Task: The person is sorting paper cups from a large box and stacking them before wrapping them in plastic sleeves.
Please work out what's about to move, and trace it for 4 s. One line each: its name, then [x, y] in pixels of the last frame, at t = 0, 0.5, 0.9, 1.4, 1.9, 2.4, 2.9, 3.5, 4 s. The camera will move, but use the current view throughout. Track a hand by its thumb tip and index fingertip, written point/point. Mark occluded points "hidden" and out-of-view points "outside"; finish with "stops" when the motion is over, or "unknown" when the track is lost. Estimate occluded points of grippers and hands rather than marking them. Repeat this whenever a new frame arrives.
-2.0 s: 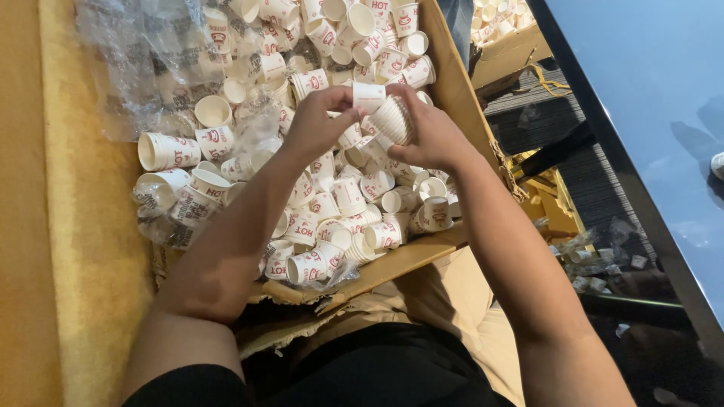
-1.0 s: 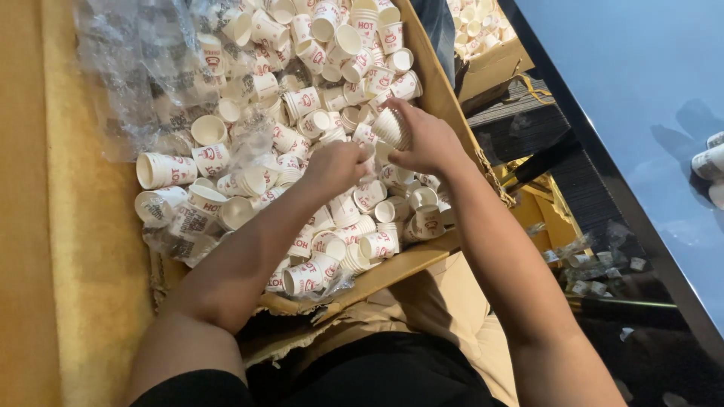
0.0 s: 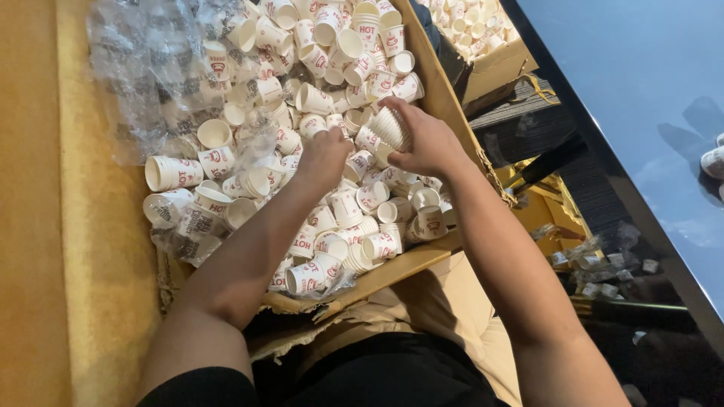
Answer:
stack of white paper cups: [390, 128] [388, 129] [376, 139] [390, 128] [386, 130] [370, 131] [378, 142] [389, 123] [385, 123]
white paper cup with red print: hidden hidden hidden [361, 172] [342, 132] [345, 110] hidden hidden hidden
left hand: [344, 155]/[349, 146] [352, 142]/[336, 119] [365, 119]/[361, 100] [349, 173]/[344, 171] [329, 139]/[320, 135] [346, 107]/[348, 99] [371, 132]/[369, 124] [353, 125]/[342, 126] [333, 100]/[334, 97]
right hand: [393, 160]/[384, 100] [391, 162]/[382, 103] [384, 173]/[365, 103] [393, 159]/[381, 98] [389, 163]/[376, 98] [380, 168]/[362, 96] [382, 172]/[359, 106] [394, 161]/[393, 79] [389, 158]/[379, 94]

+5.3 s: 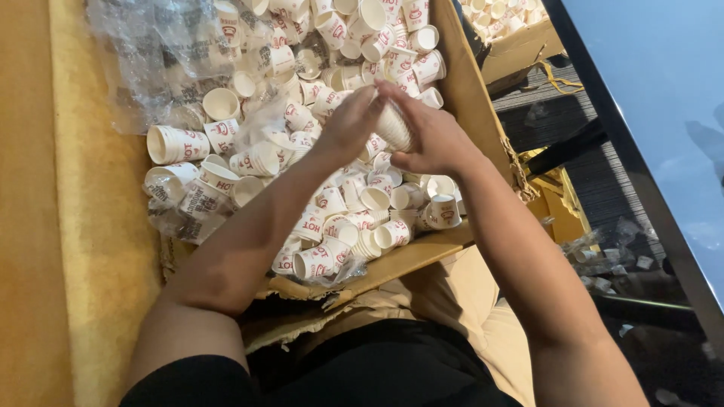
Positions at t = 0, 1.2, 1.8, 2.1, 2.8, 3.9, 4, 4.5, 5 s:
stack of white paper cups: [393, 123] [409, 105] [422, 89] [424, 82] [395, 109] [413, 94] [414, 95] [408, 114] [453, 115]
left hand: [370, 81]/[379, 105] [386, 94]/[386, 80] [400, 103]/[375, 70] [375, 160]/[379, 153] [349, 83]/[371, 66] [338, 132]/[335, 121] [350, 130]/[337, 115] [388, 93]/[383, 106] [428, 150]/[407, 67]
right hand: [397, 156]/[382, 82] [412, 143]/[403, 64] [422, 127]/[427, 53] [420, 115]/[441, 53] [404, 144]/[397, 80] [412, 132]/[417, 62] [411, 133]/[418, 62] [406, 151]/[405, 74] [431, 145]/[435, 85]

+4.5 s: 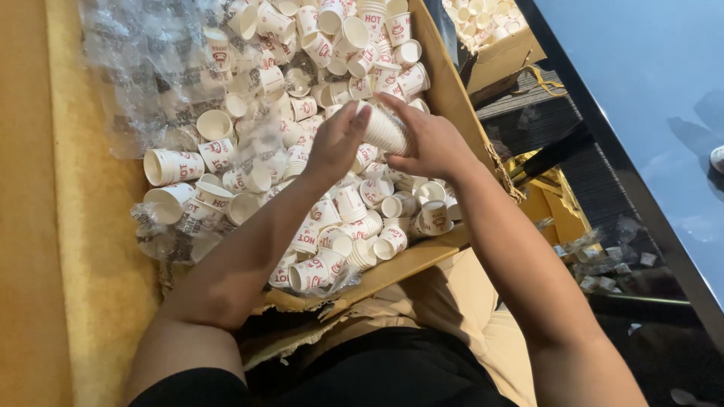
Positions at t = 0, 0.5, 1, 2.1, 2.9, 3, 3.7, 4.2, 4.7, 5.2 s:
stack of white paper cups: [382, 129] [407, 129] [443, 201] outside hidden hidden hidden outside outside [690, 173]
clear plastic sleeve: hidden hidden hidden hidden [319, 58] [384, 106] [412, 157] [483, 184] outside [714, 174]
left hand: [366, 110]/[365, 122] [407, 160]/[380, 85] [428, 199]/[440, 152] [399, 171]/[404, 103] [266, 66]/[280, 64] [319, 113]/[332, 106] [343, 125]/[343, 106] [412, 137]/[428, 128] outside [636, 152]/[629, 150]
right hand: [389, 163]/[380, 91] [409, 155]/[408, 99] [453, 178]/[438, 144] [666, 179]/outside [380, 176]/[406, 110] [378, 164]/[392, 113] [379, 164]/[374, 146] [436, 157]/[435, 152] outside [660, 189]/[667, 190]

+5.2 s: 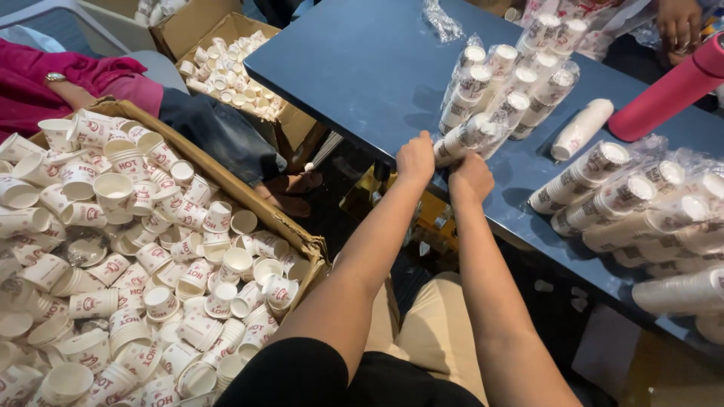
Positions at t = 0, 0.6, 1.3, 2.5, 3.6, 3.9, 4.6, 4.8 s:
stack of white paper cups: [466, 138] [458, 199] [435, 230] [506, 131] [425, 141] hidden hidden hidden
clear plastic sleeve: [473, 135] [457, 200] [434, 231] [506, 131] [425, 141] hidden hidden hidden
left hand: [428, 142]/[424, 141] [467, 134]/[471, 130] [453, 214]/[444, 185] [393, 222]/[394, 211] [131, 298]/[114, 276] [156, 322]/[144, 303] [201, 281]/[176, 273] [207, 280]/[164, 269]
right hand: [458, 159]/[463, 156] [466, 141]/[458, 134] [464, 161]/[449, 150] [476, 155]/[529, 134] [237, 277]/[212, 270] [232, 278]/[225, 252] [188, 290]/[156, 238] [160, 273]/[185, 223]

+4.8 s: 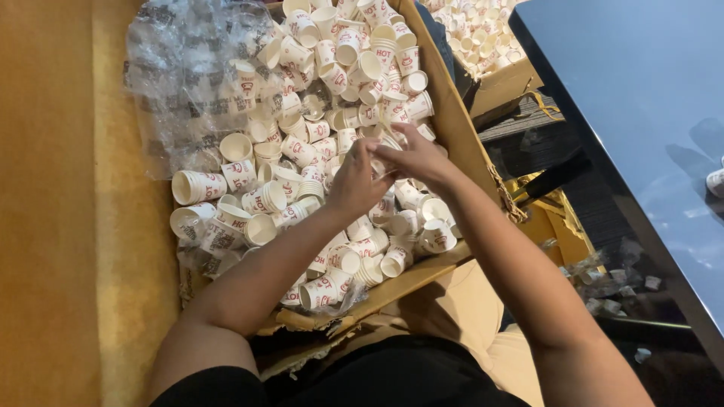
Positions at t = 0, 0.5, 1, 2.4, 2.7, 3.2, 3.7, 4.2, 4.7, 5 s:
short stack of white paper cups: [387, 153] [397, 147] [402, 137] [416, 164] [399, 160] [402, 159] [418, 145] [416, 148] [398, 158] [415, 137]
left hand: [396, 174]/[373, 144] [391, 165]/[388, 157] [395, 143]/[389, 138] [379, 166]/[370, 164] [389, 150]/[380, 121] [401, 154]/[403, 154] [375, 168]/[360, 166] [381, 161]/[367, 159] [389, 136]/[391, 141] [400, 147]/[393, 139]
right hand: [375, 145]/[401, 117] [385, 172]/[399, 106] [391, 159]/[394, 113] [421, 185]/[416, 147] [400, 185]/[397, 123] [396, 178]/[391, 114] [409, 164]/[421, 132] [414, 173]/[417, 133] [392, 185]/[386, 114] [399, 156]/[408, 123]

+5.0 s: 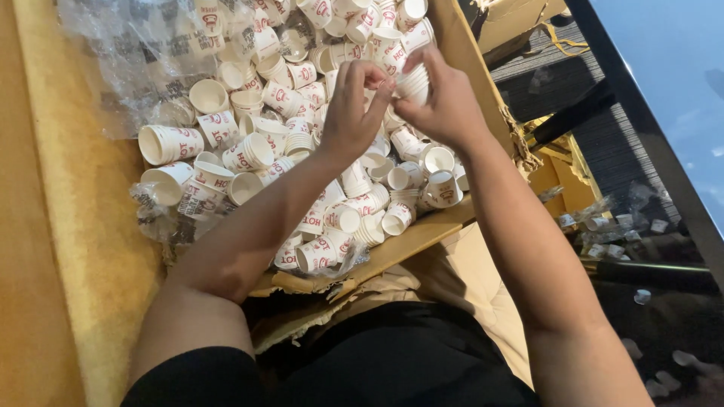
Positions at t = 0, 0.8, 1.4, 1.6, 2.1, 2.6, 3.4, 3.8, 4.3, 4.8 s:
short stack of white paper cups: [413, 85] [406, 105] [380, 135] [407, 98] [380, 118] [418, 83] [393, 126] [402, 106] [391, 117] [403, 108]
left hand: [396, 97]/[389, 88] [334, 61]/[342, 54] [379, 134]/[388, 124] [365, 94]/[360, 101] [365, 96]/[376, 88] [384, 147]/[395, 125] [384, 107]/[392, 115] [365, 140]/[355, 130] [381, 113]/[389, 115] [339, 150]/[349, 130]
right hand: [396, 108]/[405, 68] [405, 136]/[397, 61] [384, 157]/[359, 114] [402, 121]/[410, 73] [392, 148]/[371, 84] [408, 104]/[425, 60] [395, 152]/[375, 89] [400, 129]/[407, 76] [393, 150]/[376, 85] [404, 138]/[406, 81]

